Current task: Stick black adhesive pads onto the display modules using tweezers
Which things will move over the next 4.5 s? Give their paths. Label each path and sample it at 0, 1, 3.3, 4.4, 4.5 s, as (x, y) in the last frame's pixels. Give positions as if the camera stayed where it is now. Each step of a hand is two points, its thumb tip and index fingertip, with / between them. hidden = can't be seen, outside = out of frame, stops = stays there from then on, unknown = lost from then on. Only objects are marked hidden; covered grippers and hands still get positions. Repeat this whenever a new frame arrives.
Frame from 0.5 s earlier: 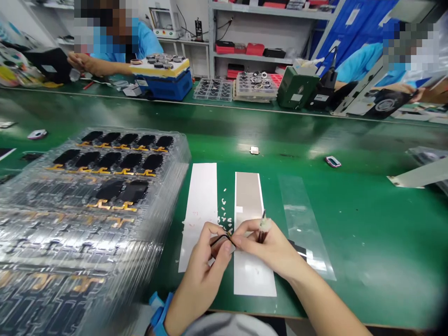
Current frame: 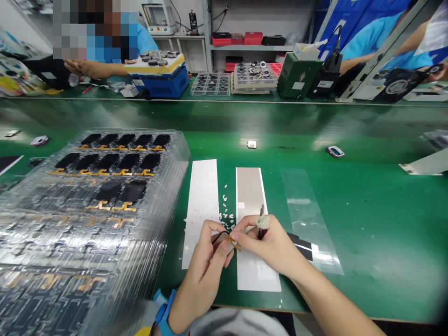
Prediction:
black tweezers with taped handle: (262, 225) (258, 229) (304, 265) stops
black display module with orange flex cable: (223, 240) (223, 241) (238, 248) (242, 254) (243, 254)
left hand: (224, 236)/(223, 242) (229, 235)/(226, 239) (240, 250)/(236, 243) (239, 243)/(243, 248) (239, 244)/(242, 249)
right hand: (228, 236)/(232, 244) (228, 233)/(234, 241) (288, 260)/(288, 260) (281, 254)/(286, 258) (280, 253)/(285, 257)

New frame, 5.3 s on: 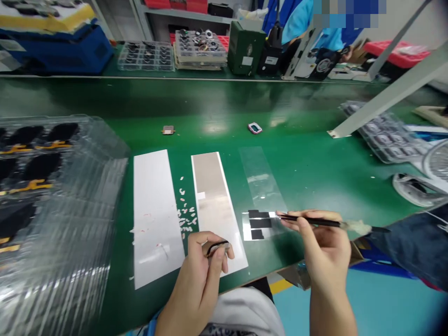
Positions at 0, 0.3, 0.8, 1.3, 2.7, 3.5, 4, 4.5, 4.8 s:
black tweezers with taped handle: (326, 222) (307, 231) (305, 230) (307, 231) (289, 236) (284, 242) stops
black display module with orange flex cable: (219, 249) (259, 251) (262, 245) (261, 248) (222, 235) (219, 230) stops
small black adhesive pad: (258, 234) (258, 234) (258, 234) (258, 232) (229, 231) (225, 232) (224, 232) hidden hidden
left hand: (218, 246)/(220, 246) (257, 254)/(261, 255) (257, 249)/(259, 252) (257, 249)/(261, 251) (227, 234)/(238, 215) (225, 235)/(228, 202) stops
right hand: (297, 219)/(307, 218) (284, 233)/(286, 232) (282, 234)/(281, 234) (282, 234)/(282, 235) (259, 233)/(268, 235) (251, 235)/(260, 240) stops

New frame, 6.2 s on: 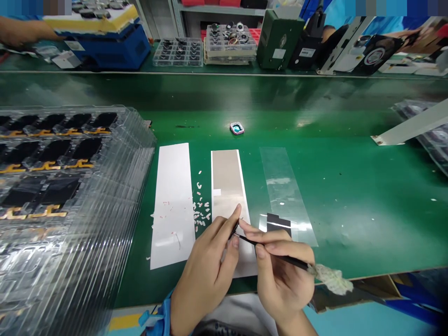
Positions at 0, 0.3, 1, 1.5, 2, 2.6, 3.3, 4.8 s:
black tweezers with taped handle: (298, 262) (297, 262) (299, 266) (237, 230) (263, 212) (292, 192) (228, 262) (233, 210)
black display module with orange flex cable: (234, 229) (234, 229) (231, 234) (198, 251) (199, 180) (200, 124) stops
black display module with orange flex cable: (23, 193) (23, 193) (23, 193) (23, 193) (23, 193) outside (196, 229) (197, 236)
left hand: (234, 235)/(243, 204) (234, 237)/(243, 204) (233, 235)/(243, 203) (217, 223)/(227, 202) outside outside (203, 223)/(206, 227) (198, 232)/(199, 236)
right hand: (262, 246)/(270, 252) (262, 244)/(270, 252) (262, 245)/(269, 253) (231, 237)/(234, 240) unknown

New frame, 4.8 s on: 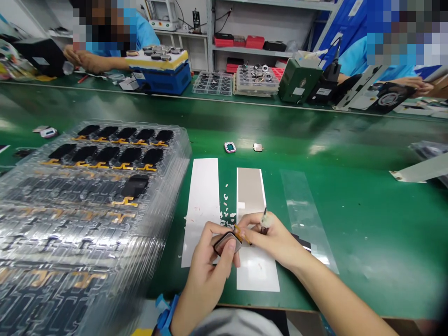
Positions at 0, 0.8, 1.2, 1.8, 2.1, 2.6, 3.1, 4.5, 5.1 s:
black tweezers with taped handle: (265, 222) (261, 230) (260, 228) (304, 216) (295, 240) (294, 242) (296, 247) (306, 257) (302, 259)
black display module with orange flex cable: (227, 243) (227, 241) (226, 241) (235, 242) (242, 238) (241, 236) (241, 237) (250, 249) (249, 250)
left hand: (231, 237)/(230, 242) (227, 235)/(227, 239) (232, 235)/(228, 239) (237, 238)/(239, 242) (246, 239)/(248, 243) (245, 237)/(246, 242) (244, 237)/(245, 241) (247, 237)/(250, 244) (245, 238)/(249, 244)
right hand: (235, 229)/(239, 241) (231, 233)/(237, 242) (232, 232)/(239, 243) (287, 217)/(274, 231) (272, 239)/(272, 243) (271, 238)/(267, 243) (272, 242)/(268, 246) (283, 249)/(286, 251) (277, 248)/(280, 252)

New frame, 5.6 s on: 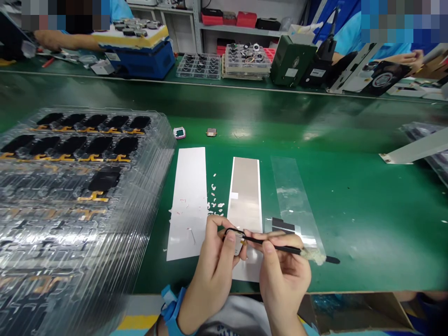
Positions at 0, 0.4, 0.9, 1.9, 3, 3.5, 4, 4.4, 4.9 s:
black tweezers with taped handle: (290, 249) (303, 247) (352, 248) (336, 248) (356, 273) (355, 288) (350, 285) (349, 288) (348, 290)
black display module with orange flex cable: (235, 240) (229, 237) (256, 243) (294, 253) (284, 251) (280, 246) stops
small black adhesive pad: hidden hidden (282, 244) (286, 245) (289, 251) (284, 251) (280, 248) hidden hidden
left hand: (229, 226)/(230, 233) (230, 227)/(223, 232) (247, 242)/(252, 242) (277, 259)/(285, 258) (271, 250)/(286, 234) (268, 248)/(278, 218) stops
right hand: (269, 239)/(273, 243) (284, 235)/(284, 239) (321, 237)/(325, 237) (308, 243)/(310, 245) (319, 258)/(326, 263) (313, 264)/(326, 274) (309, 262)/(321, 270) (307, 262)/(321, 272) (306, 264)/(321, 274)

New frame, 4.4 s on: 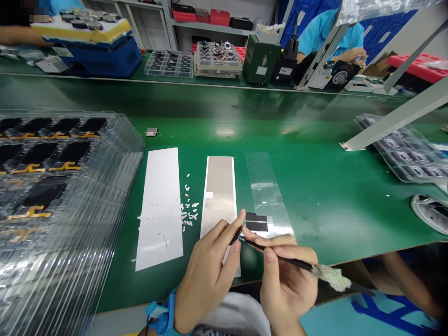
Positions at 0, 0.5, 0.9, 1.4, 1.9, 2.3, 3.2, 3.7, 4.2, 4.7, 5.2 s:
black tweezers with taped handle: (301, 264) (299, 266) (297, 269) (300, 273) (237, 239) (246, 127) (240, 289) (210, 270) (215, 226) (209, 212) (217, 212)
black display module with orange flex cable: (237, 234) (236, 234) (235, 235) (235, 238) (195, 236) (238, 128) (218, 124) stops
black display module with orange flex cable: (45, 192) (45, 192) (45, 192) (45, 192) (45, 192) (45, 192) (107, 321) (182, 242) (188, 244) (190, 246) (182, 237)
left hand: (236, 239)/(246, 209) (236, 239)/(246, 210) (237, 240)/(245, 210) (236, 239)/(248, 210) (210, 229)/(209, 192) outside (105, 322)/(127, 305) (187, 236)/(195, 237) (192, 238)/(198, 244) (190, 241)/(193, 248) (183, 233)/(186, 237)
right hand: (270, 248)/(277, 255) (268, 250)/(277, 257) (266, 251)/(274, 259) (266, 254)/(274, 262) (223, 223)/(231, 228) (240, 123)/(245, 124) (201, 264)/(198, 260) (202, 237)/(190, 234) (200, 217)/(192, 224) (185, 218)/(199, 219) (183, 231)/(195, 237)

